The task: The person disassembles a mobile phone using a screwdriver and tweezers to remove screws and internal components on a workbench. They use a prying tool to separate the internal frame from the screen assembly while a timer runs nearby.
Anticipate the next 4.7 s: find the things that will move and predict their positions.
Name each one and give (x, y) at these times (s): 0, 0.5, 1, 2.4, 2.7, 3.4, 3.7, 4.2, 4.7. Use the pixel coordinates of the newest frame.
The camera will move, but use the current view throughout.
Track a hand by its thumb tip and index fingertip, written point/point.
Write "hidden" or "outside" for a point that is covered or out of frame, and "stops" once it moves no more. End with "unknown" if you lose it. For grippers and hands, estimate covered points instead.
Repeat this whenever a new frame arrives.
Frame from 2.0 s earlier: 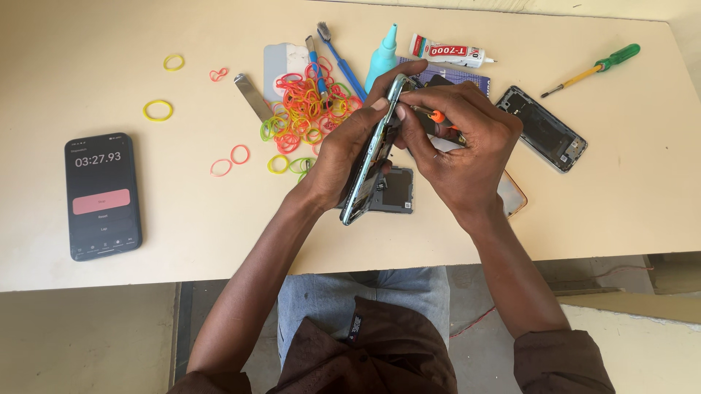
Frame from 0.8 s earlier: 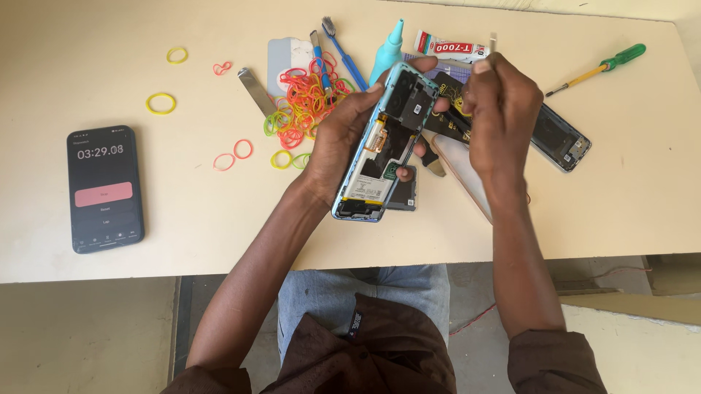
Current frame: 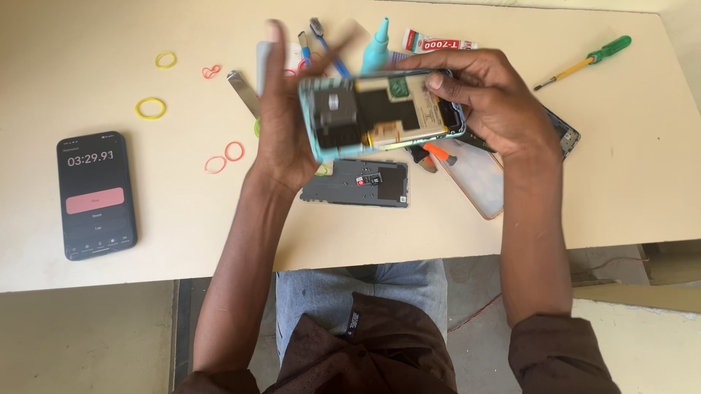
opened light-blue smartphone: (381, 112) (362, 63) (346, 49) (354, 36) (352, 39) (355, 37) (352, 42) (316, 40) (308, 39)
black tweezers: hidden (420, 92) (458, 67) (465, 85) (461, 86) (462, 88) (457, 90) (442, 98) (389, 136)
left hand: (272, 33)/(364, 42) (333, 68)/(340, 33) (357, 116)/(331, 33) (382, 95)/(341, 15) (381, 97)/(343, 17) (383, 95)/(334, 7) (386, 89)/(348, 19) (333, 44)/(309, 12) (323, 45)/(291, 8)
right hand: (420, 84)/(400, 65) (427, 98)/(437, 90) (434, 71)/(442, 55) (428, 82)/(444, 80) (425, 84)/(441, 81) (428, 84)/(441, 80) (425, 88)/(439, 85) (409, 111)/(422, 106) (379, 156)/(386, 138)

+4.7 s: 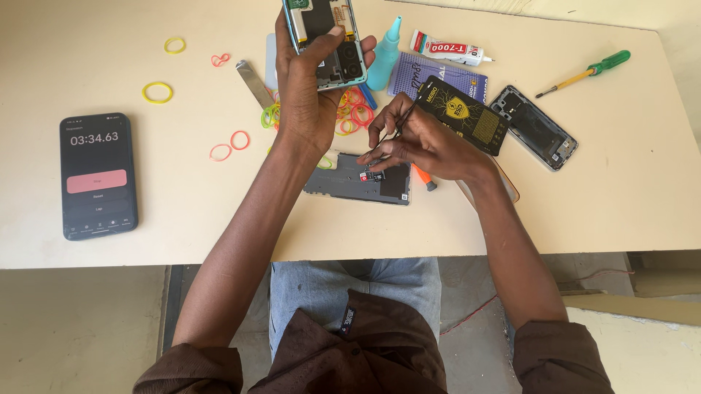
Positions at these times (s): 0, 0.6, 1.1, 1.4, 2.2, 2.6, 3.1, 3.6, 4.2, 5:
opened light-blue smartphone: (323, 30) (331, 32) (354, 41) (366, 37) (370, 79) (371, 96) (384, 106) (388, 110) (393, 115) (354, 100)
black tweezers: (396, 130) (416, 83) (444, 76) (469, 70) stops
left hand: (338, 36)/outside (325, 26)/(322, 2) (338, 24)/outside (367, 37)/(305, 8) (375, 52)/(361, 33) (393, 56)/(372, 31) (407, 75)/(388, 56) (415, 83)/(395, 58) (416, 83)/(404, 56) (311, 22)/(411, 20)
right hand: (384, 151)/(393, 133) (398, 117)/(399, 81) (419, 86)/(420, 64) (403, 88)/(410, 81) (407, 101)/(403, 99) (406, 119)/(417, 67) (421, 114)/(435, 32) (424, 103)/(438, 43) (428, 97)/(437, 40) (407, 140)/(418, 128)

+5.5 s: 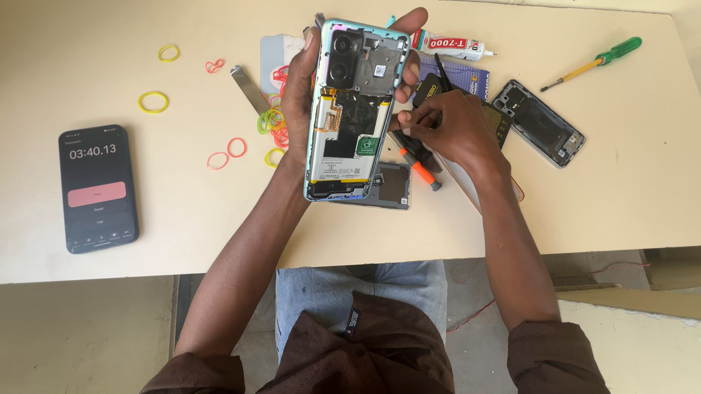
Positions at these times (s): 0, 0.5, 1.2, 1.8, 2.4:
opened light-blue smartphone: (354, 111) (355, 95) (385, 94) (392, 91) (393, 92)
left hand: (302, 34)/(412, 29) (299, 27)/(379, 16) (355, 66)/(364, 34) (347, 70)/(370, 29) (355, 75)/(369, 36)
right hand: (404, 132)/(416, 127) (432, 76)/(414, 80) (396, 118)/(396, 74) (403, 117)/(399, 70) (398, 118)/(404, 62)

